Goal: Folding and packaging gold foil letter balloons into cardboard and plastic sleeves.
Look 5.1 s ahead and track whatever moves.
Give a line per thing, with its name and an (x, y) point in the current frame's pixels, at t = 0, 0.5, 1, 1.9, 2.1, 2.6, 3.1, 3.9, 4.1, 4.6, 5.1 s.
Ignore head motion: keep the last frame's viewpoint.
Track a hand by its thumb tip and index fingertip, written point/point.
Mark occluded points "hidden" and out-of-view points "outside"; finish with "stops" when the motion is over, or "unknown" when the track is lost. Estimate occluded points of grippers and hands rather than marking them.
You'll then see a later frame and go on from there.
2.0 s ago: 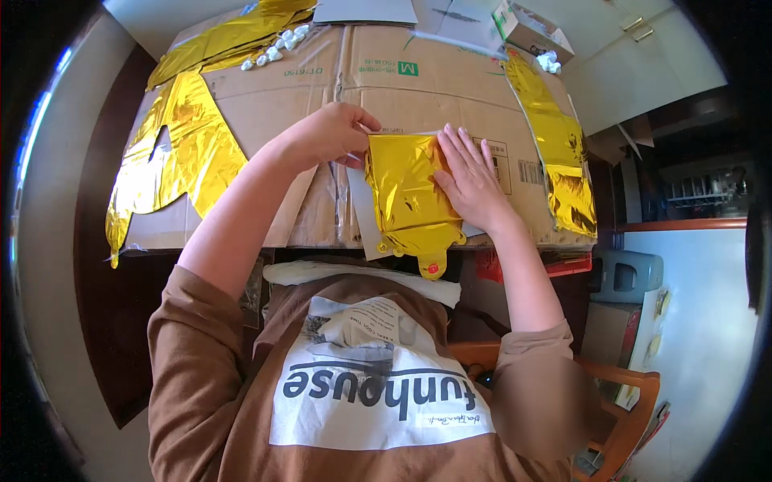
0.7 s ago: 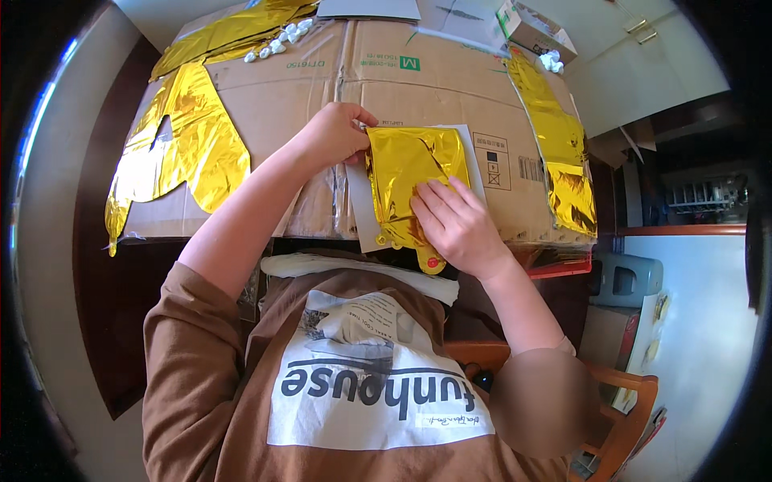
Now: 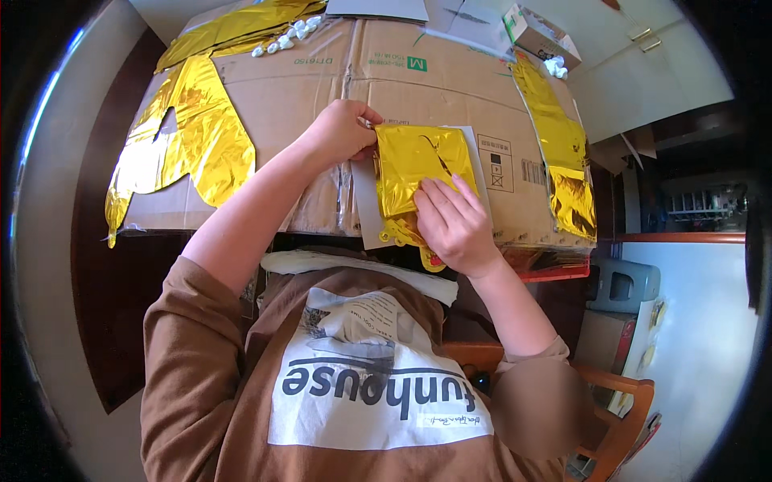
left hand: (375, 138)/(378, 130) (381, 140)/(385, 133) (382, 138)/(384, 132) (383, 140)/(376, 145) (382, 139)/(374, 145) (380, 139)/(374, 148) (379, 143)/(371, 151) (378, 165)/(384, 149) (363, 172)/(371, 160) (353, 188)/(369, 166) (354, 209)/(373, 165)
right hand: (424, 212)/(424, 193) (438, 203)/(436, 180) (426, 206)/(419, 179) (418, 212)/(410, 186) (415, 215)/(408, 181) (385, 189)/(395, 136) (383, 191)/(394, 137) (380, 195)/(387, 142) (380, 194)/(388, 141) unknown

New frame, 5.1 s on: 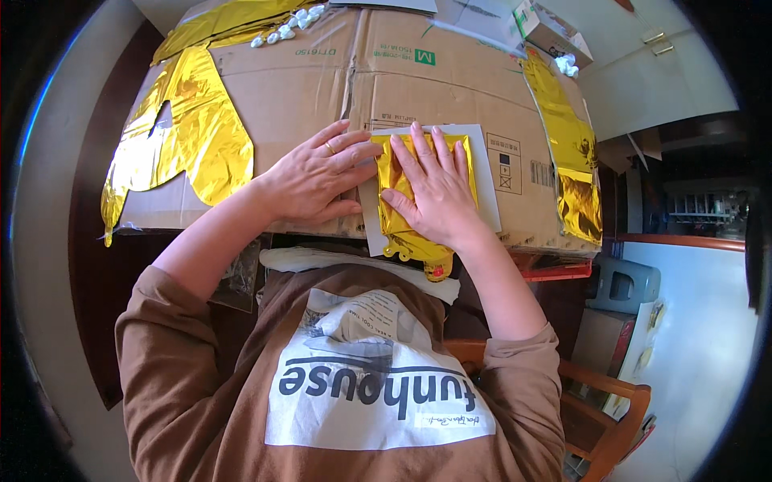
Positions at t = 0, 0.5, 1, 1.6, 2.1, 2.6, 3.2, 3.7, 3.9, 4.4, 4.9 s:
left hand: (356, 208)/(377, 163) (352, 218)/(371, 161) (353, 207)/(372, 161) (357, 215)/(377, 167) (359, 217)/(377, 165) (354, 220)/(376, 165) (355, 227)/(375, 172) (389, 192)/(381, 150) (415, 196)/(416, 138) (406, 209)/(403, 141) (425, 192)/(415, 124)

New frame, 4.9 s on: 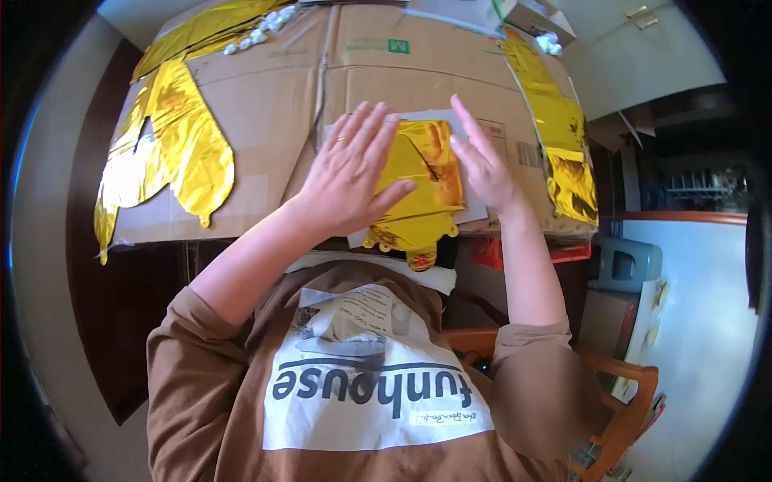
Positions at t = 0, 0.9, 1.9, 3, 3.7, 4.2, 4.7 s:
folded gold foil letter balloon: (410, 182) (395, 183) (383, 179) (386, 178) (383, 177) (384, 179) (389, 180)
left hand: (405, 183)/(390, 115) (349, 152)/(344, 99) (329, 185)/(346, 153) (340, 201)/(356, 159) (333, 222)/(350, 158) stops
right hand: (451, 139)/(453, 101) (414, 171)/(425, 123) unknown

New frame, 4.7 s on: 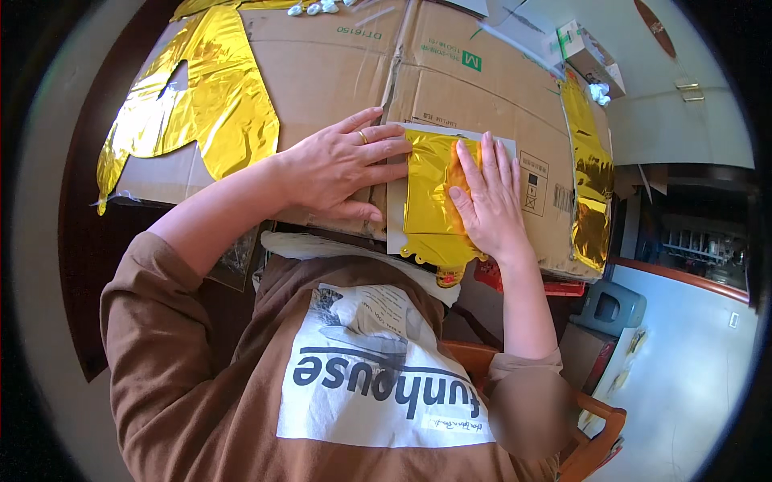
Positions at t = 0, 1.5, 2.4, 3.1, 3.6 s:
left hand: (382, 221)/(409, 161) (416, 210)/(417, 144) (403, 219)/(413, 140) (454, 205)/(474, 155) (473, 209)/(485, 145)
right hand: (452, 188)/(462, 143) (447, 192)/(459, 144) (398, 258)/(407, 200) (393, 262)/(400, 213) (389, 265)/(397, 216)

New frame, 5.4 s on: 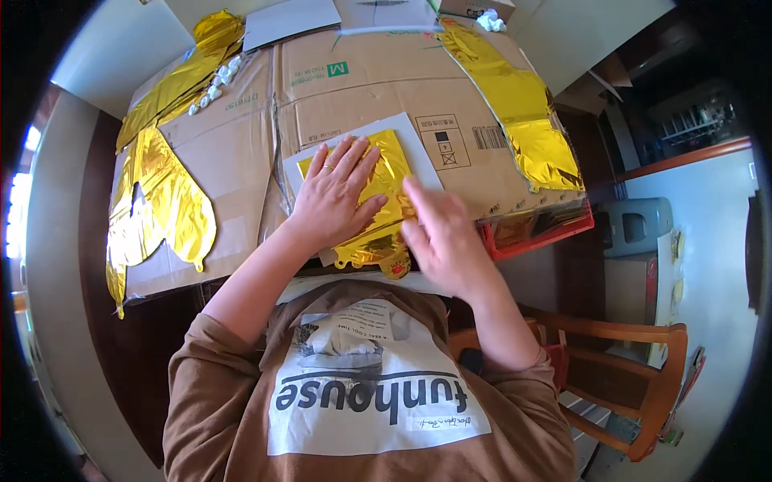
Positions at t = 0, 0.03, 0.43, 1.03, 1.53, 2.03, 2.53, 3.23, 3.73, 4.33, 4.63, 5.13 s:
small white ribbon bundle: (193, 110) (193, 110) (193, 110) (193, 110) (193, 110) (193, 110) (193, 110) (345, 148) (403, 188) (403, 188) (403, 189) (425, 192)
left hand: (379, 197)/(371, 149) (379, 197)/(371, 148) (380, 199)/(375, 148) (369, 181)/(365, 137) (339, 195)/(332, 146) (358, 223)/(352, 162) (367, 221)/(359, 162) (360, 221)/(355, 165) (330, 233)/(339, 202) (329, 227)/(346, 204) (332, 195)/(339, 183) (327, 188)/(340, 171)
right hand: (402, 230)/(407, 185) (399, 220)/(404, 174) (379, 196)/(390, 142) (376, 175)/(383, 132) unknown

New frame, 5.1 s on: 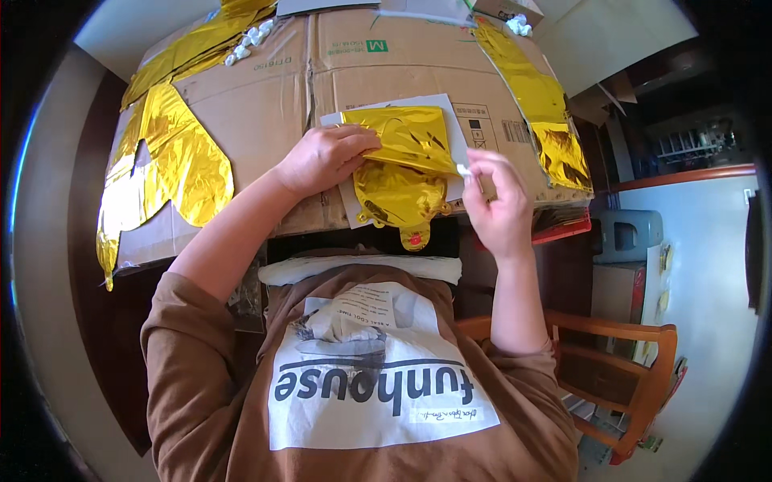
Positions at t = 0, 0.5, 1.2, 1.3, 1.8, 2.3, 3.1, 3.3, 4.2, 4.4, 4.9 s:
folded gold foil letter balloon: (397, 165) (398, 165) (400, 144) (399, 146) (401, 149) (402, 146) (400, 141) (401, 140) (398, 143) (399, 144) (400, 153)
small white ribbon bundle: (463, 171) (374, 156) hidden hidden hidden hidden hidden hidden hidden hidden hidden
left hand: (357, 159)/(375, 142) (363, 148)/(374, 134) (360, 147)/(371, 135) (360, 148)/(372, 135) (361, 147)/(373, 135) (364, 139)/(372, 127) (359, 146)/(373, 130) (357, 145)/(372, 129) (360, 166)/(375, 141) (367, 185)/(374, 150) (368, 185)/(383, 151)
right hand: (463, 175)/(468, 170) (418, 196)/(419, 168) (430, 158)/(446, 147) (424, 155)/(440, 147) (400, 170)/(405, 159) (386, 180)/(391, 154) (371, 182)/(381, 147) (364, 180)/(376, 141) (442, 173)/(444, 145) (433, 172)/(426, 150) (427, 174)/(433, 140)

